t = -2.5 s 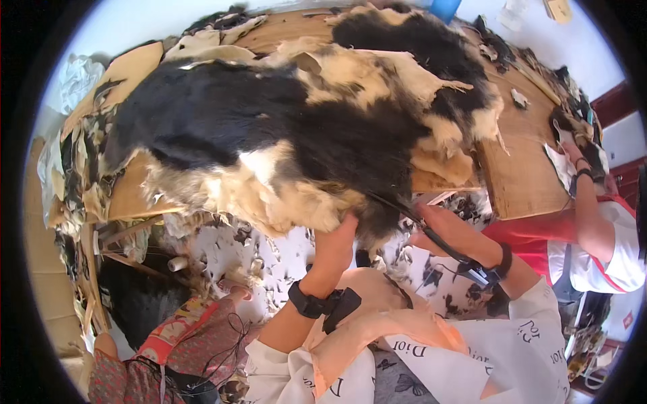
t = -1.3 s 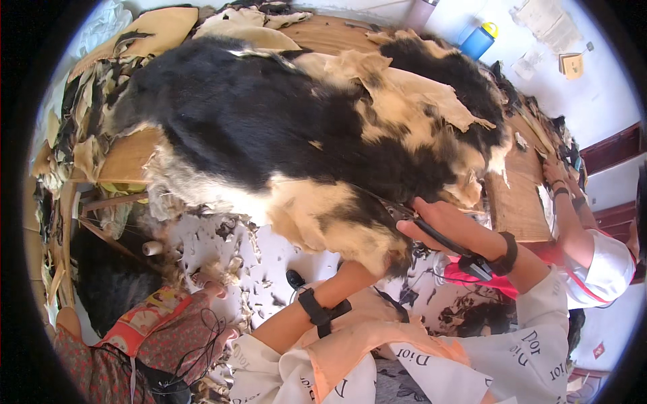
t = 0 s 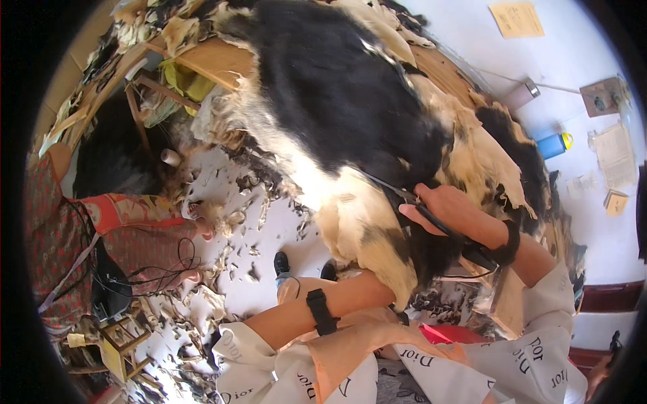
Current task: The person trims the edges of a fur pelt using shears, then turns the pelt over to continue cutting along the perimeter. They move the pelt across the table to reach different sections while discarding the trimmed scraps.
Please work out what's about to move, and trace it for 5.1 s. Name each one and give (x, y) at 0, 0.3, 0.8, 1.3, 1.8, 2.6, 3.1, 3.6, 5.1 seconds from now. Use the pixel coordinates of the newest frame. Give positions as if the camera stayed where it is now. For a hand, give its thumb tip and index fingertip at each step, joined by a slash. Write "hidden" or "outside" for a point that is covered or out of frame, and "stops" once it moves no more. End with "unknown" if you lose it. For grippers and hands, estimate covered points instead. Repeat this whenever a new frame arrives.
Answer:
large black-handled shears: (412, 199) (404, 189) (407, 184) (411, 188) (404, 184) (387, 171) (376, 175) (348, 173) (277, 162)
black fur pelt with cream edges: (339, 106) (328, 98) (343, 93) (341, 93) (330, 94) (320, 92) (318, 89) (311, 90) (297, 81)
wide cream fur scrap: hidden hidden hidden (298, 152) (298, 169) (293, 173) (287, 171) (281, 169) (273, 191)
left hand: (397, 295)/(410, 275) (374, 289)/(381, 269) (307, 178)/(288, 161) (314, 162)/(314, 150) (299, 183)/(301, 178) (285, 180)/(287, 176) (290, 183)/(289, 179) (284, 182)/(286, 178) (272, 214)/(270, 210)
right hand: (406, 210)/(425, 202) (398, 201)/(419, 196) (407, 202)/(426, 186) (409, 207)/(423, 186) (401, 204)/(420, 187) (385, 191)/(410, 172) (371, 196)/(396, 175) (343, 188)/(370, 185) (274, 176)/(305, 176)

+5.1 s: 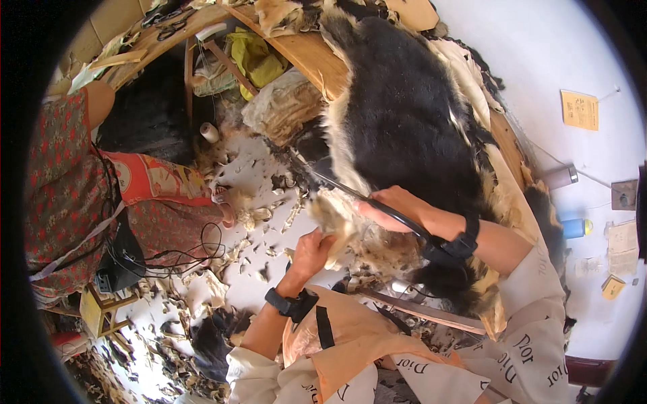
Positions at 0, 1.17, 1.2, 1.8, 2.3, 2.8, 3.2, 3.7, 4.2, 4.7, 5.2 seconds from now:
large black-handled shears: (362, 198) (496, 281) (492, 278) (577, 269) (582, 237) (508, 252) (478, 252) (480, 244) (487, 253) (441, 297) (436, 277)
black fur pelt with cream edges: (404, 126) (413, 186) (411, 183) (458, 193) (459, 169) (466, 170) (455, 166) (451, 163) (451, 163) (456, 165) (457, 164)
left hand: (330, 240)/(327, 234) (368, 109)/(376, 103) (370, 109)/(377, 105) (410, 134)/(409, 130) (445, 178)/(446, 171) (430, 244)/(448, 240) (424, 249)/(440, 245) (445, 263)/(456, 237) (400, 221)/(398, 219) (413, 206)/(407, 207) (416, 230)/(415, 216)
right hand: (359, 213)/(382, 218) (487, 290)/(504, 283) (484, 291)/(501, 283) (574, 271)/(584, 255) (578, 235)/(585, 232) (511, 265)/(518, 256) (483, 259)/(484, 251) (490, 251)/(489, 246) (490, 265)/(493, 254) (438, 310)/(442, 306) (433, 283)/(431, 289)

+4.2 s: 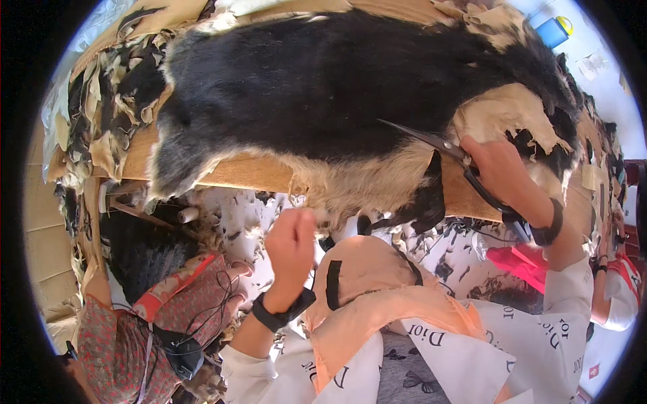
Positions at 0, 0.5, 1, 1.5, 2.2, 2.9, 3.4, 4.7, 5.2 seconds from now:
large black-handled shears: (457, 153) (426, 246) (403, 234) (397, 226) (367, 186) (414, 136) (421, 147) (456, 197) (462, 173)
black fur pelt with cream edges: (323, 91) (337, 89) (331, 93) (317, 99) (295, 106) (336, 102) (371, 97) (368, 92) (370, 85)
left hand: (315, 219)/(316, 214) (315, 195)/(317, 191) (338, 212)/(332, 193) (353, 220)/(348, 204) (344, 239)/(342, 218) (273, 243)/(267, 232) (364, 195)/(361, 172) (346, 166)/(360, 160) (347, 165)/(361, 158)
right hand: (470, 164)/(466, 149) (428, 267)/(435, 251) (395, 252)/(411, 243) (391, 243)/(416, 237) (350, 202)/(391, 198) (410, 163)/(417, 154) (426, 169)/(424, 140) (459, 220)/(475, 188) (470, 192)/(482, 164)

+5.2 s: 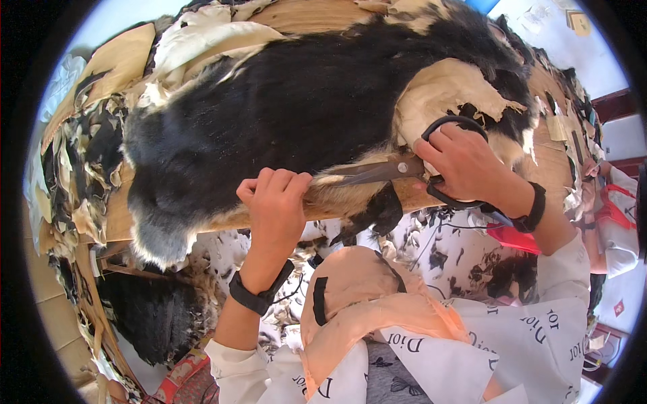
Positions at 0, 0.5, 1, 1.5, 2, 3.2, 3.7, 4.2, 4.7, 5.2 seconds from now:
large black-handled shears: (409, 168) (404, 156) (405, 162) (385, 163) (379, 170) (373, 164) (367, 165) (366, 165) (345, 168) (334, 174)
thin cream fur strip: hidden hidden (315, 180) (314, 182) (314, 185) (304, 178) (306, 182) (298, 176) (296, 176) (282, 174)
left hand: (297, 189)/(307, 180) (292, 193)/(308, 185) (288, 190)/(296, 181) (291, 192)/(295, 183) (295, 199)/(297, 185) (279, 203)/(277, 170) (276, 199)/(275, 172) (279, 198)/(270, 177) (277, 199)/(269, 171) (273, 199)/(261, 176)
right hand: (423, 184)/(428, 153) (430, 162)/(417, 136) (424, 171)/(423, 147) (396, 173)/(402, 145) (397, 175)/(396, 152) (384, 177)/(387, 151) (382, 175)/(380, 148) (375, 179)/(383, 152) (354, 182)/(361, 152) (347, 188)/(355, 162)

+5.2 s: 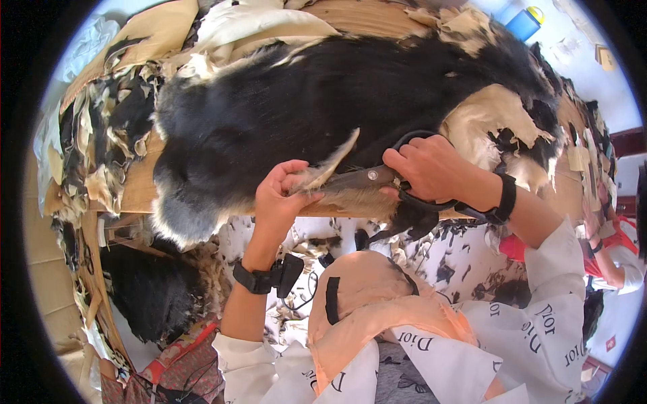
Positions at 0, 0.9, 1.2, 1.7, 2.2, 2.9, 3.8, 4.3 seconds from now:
large black-handled shears: (381, 175) (490, 172) (466, 114) (426, 87) (489, 4) (459, 177) (375, 292) (315, 272)
black fur pelt with cream edges: (329, 106) (315, 122) (315, 122) (307, 127) (380, 125) (421, 139) (415, 150) (408, 144)
left hand: (316, 191)/(305, 165) (257, 230)/(259, 225) (206, 236)/(203, 232) (179, 205)/(173, 201) (335, 253)/(333, 250) (254, 149)/(255, 142) (287, 199)/(291, 190) (294, 227)/(303, 207)
right hand: (391, 189)/(402, 166) (478, 179)/(489, 167) (473, 129)/(473, 112) (454, 90)/(439, 75) (505, 14)/outside (456, 196)/(471, 167) (364, 297)/(377, 278) (302, 282)/(310, 272)

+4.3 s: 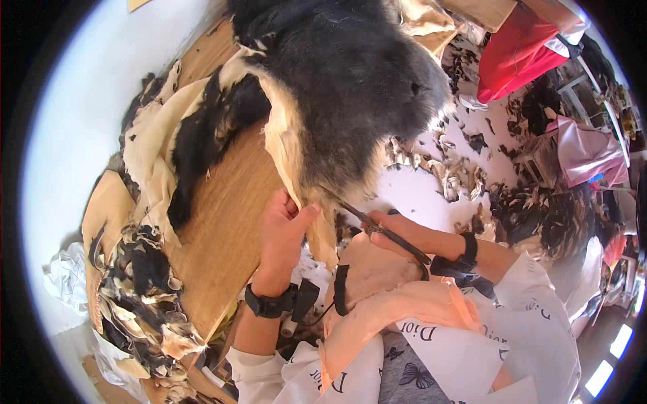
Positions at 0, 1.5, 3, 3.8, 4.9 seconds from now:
large black-handled shears: (372, 224) (358, 187) (347, 143) (347, 133) (322, 78)
black fur pelt with cream edges: (339, 86) (336, 72) (337, 90) (318, 98) (316, 83)
left hand: (316, 205)/(309, 187) (327, 274)/(317, 264) (251, 312)/(251, 301) (281, 107)/(285, 106) (249, 110)/(255, 102)
right hand: (370, 240)/(371, 230) (360, 188)/(365, 213) (345, 141)/(347, 171) (353, 131)/(356, 164) (319, 75)/(340, 103)

